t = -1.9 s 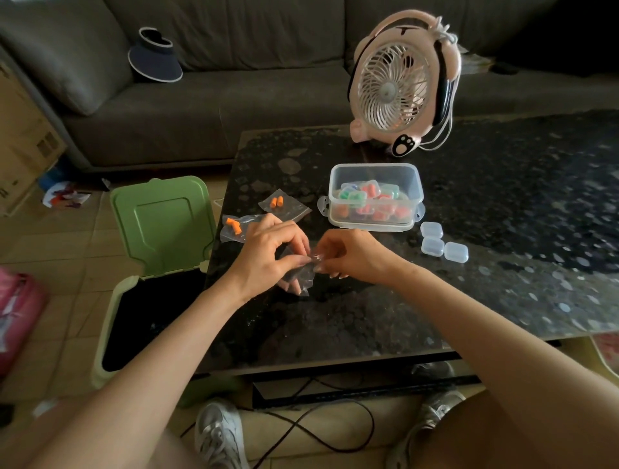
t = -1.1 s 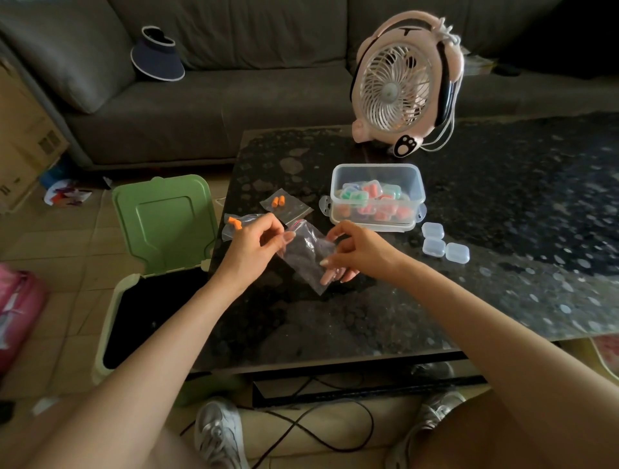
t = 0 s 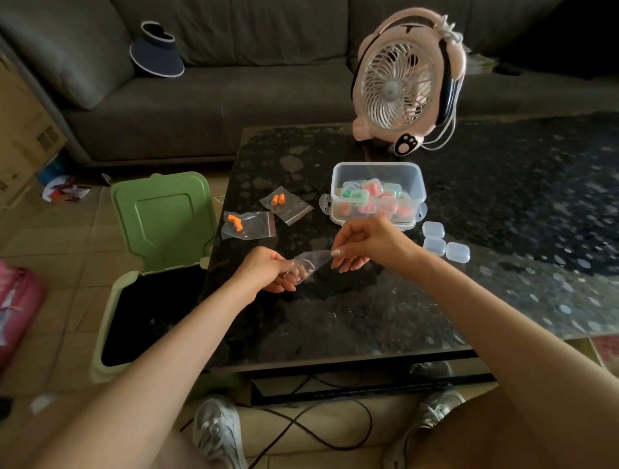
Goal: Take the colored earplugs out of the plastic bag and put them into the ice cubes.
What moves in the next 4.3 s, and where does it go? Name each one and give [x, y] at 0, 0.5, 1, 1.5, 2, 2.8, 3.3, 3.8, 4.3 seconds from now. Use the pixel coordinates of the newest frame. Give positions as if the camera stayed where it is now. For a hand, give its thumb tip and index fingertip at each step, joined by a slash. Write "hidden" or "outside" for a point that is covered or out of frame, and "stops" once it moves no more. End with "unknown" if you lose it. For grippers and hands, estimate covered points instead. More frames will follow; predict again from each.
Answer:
clear zip bag: [309, 264] [306, 249] [294, 212] [292, 233] stops
small clear plastic case: [434, 246] [434, 246] [434, 246] [431, 243] [406, 248] [299, 237] [288, 244] [275, 244] [257, 237]
left hand: [297, 259]/[293, 269] [294, 257]/[297, 268] [275, 221]/[279, 222] [265, 230]/[259, 234] [295, 234]/[294, 233] [311, 250]/[301, 227] [307, 255]/[292, 235] [294, 254]/[280, 233] [277, 244]/[250, 222]
right hand: [333, 254]/[336, 251] [330, 238]/[332, 236] [363, 250]/[366, 248] [425, 249]/[427, 235] [400, 251]/[400, 235] [301, 249]/[295, 236] [290, 241]/[287, 243] [282, 242]/[278, 240] [289, 250]/[293, 246]

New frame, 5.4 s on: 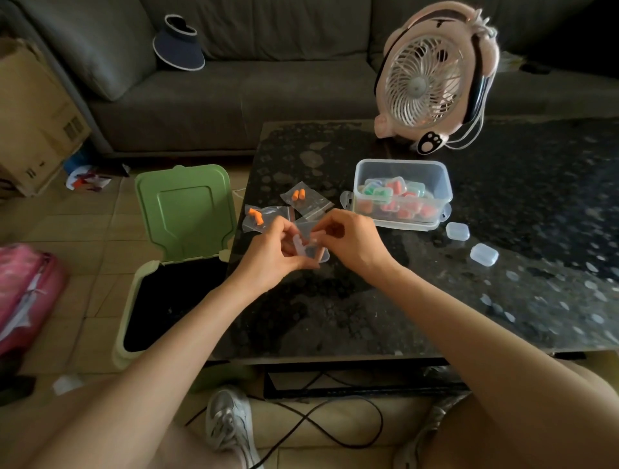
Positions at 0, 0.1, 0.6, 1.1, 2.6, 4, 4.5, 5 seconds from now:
small clear plastic case: [309, 250] [310, 250] [310, 248] [310, 247] [391, 188] [368, 175] stops
left hand: [320, 264]/[300, 236] [320, 263]/[300, 235] [312, 261]/[303, 231] [316, 260]/[308, 229] [299, 238]/[306, 237] [203, 255]/[200, 248] [286, 233]/[286, 215] [270, 237]/[268, 221]
right hand: [314, 236]/[315, 230] [316, 230]/[315, 224] [317, 236]/[314, 234] [312, 248]/[309, 243] [391, 188]/[397, 181] [332, 228]/[324, 225] [347, 227]/[339, 224] [349, 235]/[341, 232]

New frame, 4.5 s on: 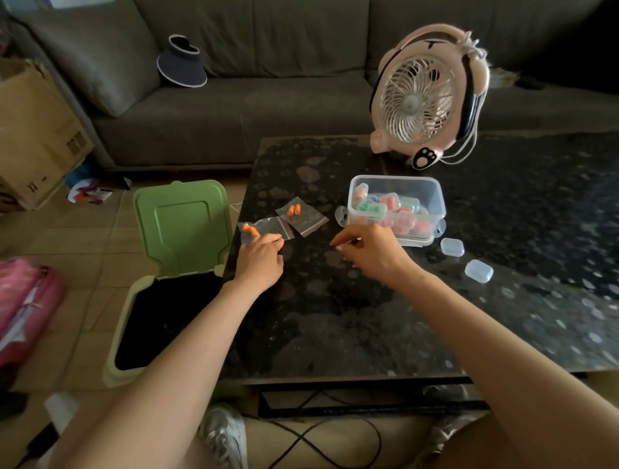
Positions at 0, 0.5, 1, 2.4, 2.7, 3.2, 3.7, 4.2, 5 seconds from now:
clear zip bag: [266, 229] [264, 231] [310, 251] [306, 289] [306, 288] [314, 281] [305, 287] [303, 283] [302, 290]
pair of orange earplugs: [251, 230] [249, 231] [298, 259] [306, 297] [304, 296] [311, 296] [299, 297] stops
left hand: [280, 249]/[282, 231] [264, 253]/[263, 236] [298, 257]/[302, 250] [326, 271]/[312, 257] [323, 270]/[310, 256] [313, 258]/[311, 247] [318, 266]/[307, 255] [318, 264]/[306, 258] [319, 268]/[324, 270]
right hand: [341, 244]/[333, 240] [342, 252]/[335, 248] [335, 260]/[326, 225] [327, 277]/[322, 261] [329, 273]/[324, 261] [335, 261]/[337, 250] [323, 275]/[325, 256] [321, 274]/[325, 261] [321, 283]/[330, 282]

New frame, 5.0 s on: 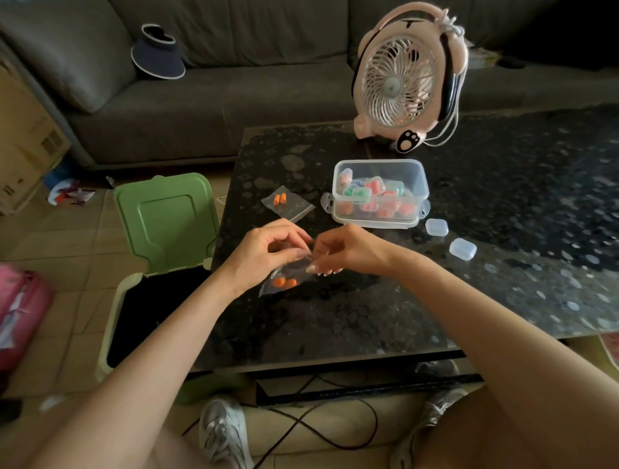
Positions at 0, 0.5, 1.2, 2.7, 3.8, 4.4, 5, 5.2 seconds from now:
clear zip bag: [286, 275] [289, 272] [307, 267] [301, 254] [298, 217] [285, 220] [273, 217] [273, 217]
small clear plastic case: [462, 249] [462, 249] [462, 249] [462, 249] [462, 249] [396, 245] [322, 241] [296, 240]
pair of orange earplugs: [284, 282] [284, 284] [318, 278] [298, 271] [302, 277] stops
left hand: [305, 253]/[310, 256] [304, 251]/[306, 258] [287, 238]/[289, 249] [287, 260]/[288, 269] [288, 233]/[282, 225] [274, 230]/[270, 225] [325, 262]/[315, 226] [315, 252]/[301, 224]
right hand: [308, 269]/[316, 267] [315, 266]/[315, 256] [319, 257]/[318, 235] [319, 251]/[322, 241] [340, 219]/[344, 228] [448, 255]/[453, 243] [311, 239]/[318, 227] [289, 235]/[299, 222]

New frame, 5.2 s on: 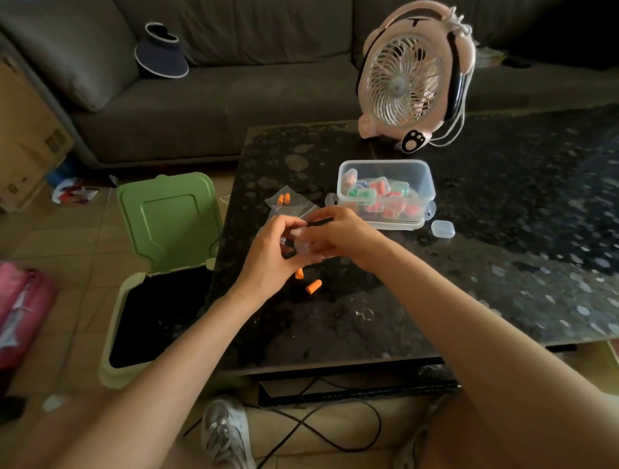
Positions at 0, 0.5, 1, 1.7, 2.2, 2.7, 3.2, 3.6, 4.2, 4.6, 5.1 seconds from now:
clear zip bag: [280, 214] [280, 214] [280, 214] [262, 227] [273, 275] stops
small clear plastic case: [302, 242] [283, 248] [297, 245] [305, 249] [283, 250] [282, 245] [277, 247] [281, 253] stops
pair of orange earplugs: [308, 280] [308, 280] [308, 280] [308, 280] [308, 280] [308, 280] [308, 267] [295, 248] [292, 252] stops
left hand: [319, 254]/[306, 225] [301, 260]/[286, 236] [282, 242]/[257, 209] [273, 249]/[270, 240] [296, 249]/[292, 236] [295, 253]/[287, 238] [288, 251]/[277, 240] [294, 262]/[286, 241] [293, 263]/[288, 239] [298, 261]/[289, 241] [297, 258]/[285, 240]
right hand: [294, 237]/[304, 223] [282, 244]/[285, 237] [293, 245]/[297, 229] [300, 251]/[303, 235] [289, 255]/[289, 236] [299, 269]/[299, 233] [302, 276]/[299, 263] [288, 254]/[287, 238] [300, 250]/[299, 244] [286, 251]/[287, 234] [288, 252]/[290, 245]

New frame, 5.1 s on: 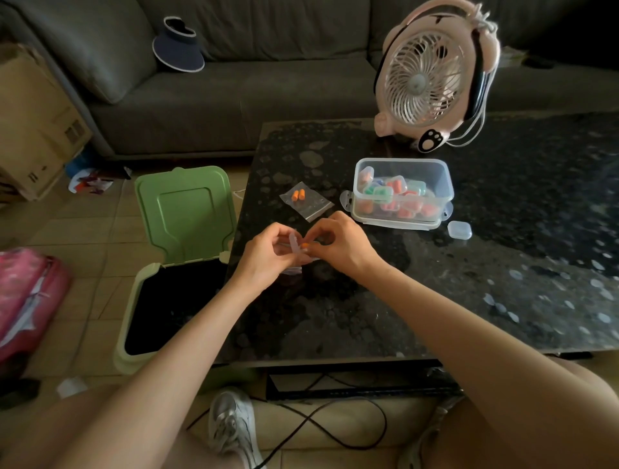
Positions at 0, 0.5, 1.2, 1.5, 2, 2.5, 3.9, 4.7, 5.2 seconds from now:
clear zip bag: [292, 270] [292, 270] [292, 270] [292, 270] [292, 270] [288, 247] hidden hidden hidden
zip bag with orange earplugs: [307, 200] [307, 200] [307, 200] [307, 200] [307, 200] [307, 200] [307, 200] [307, 200] [339, 234]
small clear plastic case: [302, 248] [304, 247] [305, 249] [304, 252] [306, 254] [331, 227] [383, 172] stops
pair of orange earplugs: [306, 249] [310, 246] [310, 251] [306, 255] [308, 255] [332, 228] [383, 173] stops
left hand: [312, 254]/[301, 235] [312, 257]/[299, 236] [310, 256]/[302, 235] [316, 265]/[311, 238] [320, 267]/[311, 244] [307, 268]/[292, 245] [208, 285]/[200, 280] [324, 234]/[316, 217] [335, 238]/[335, 229]
right hand: [303, 248]/[306, 240] [308, 245]/[313, 240] [321, 252]/[322, 236] [306, 248]/[314, 242] [312, 251]/[316, 239] [336, 224]/[337, 217] [337, 222]/[330, 220] [406, 243]/[398, 241] [400, 247]/[394, 237]

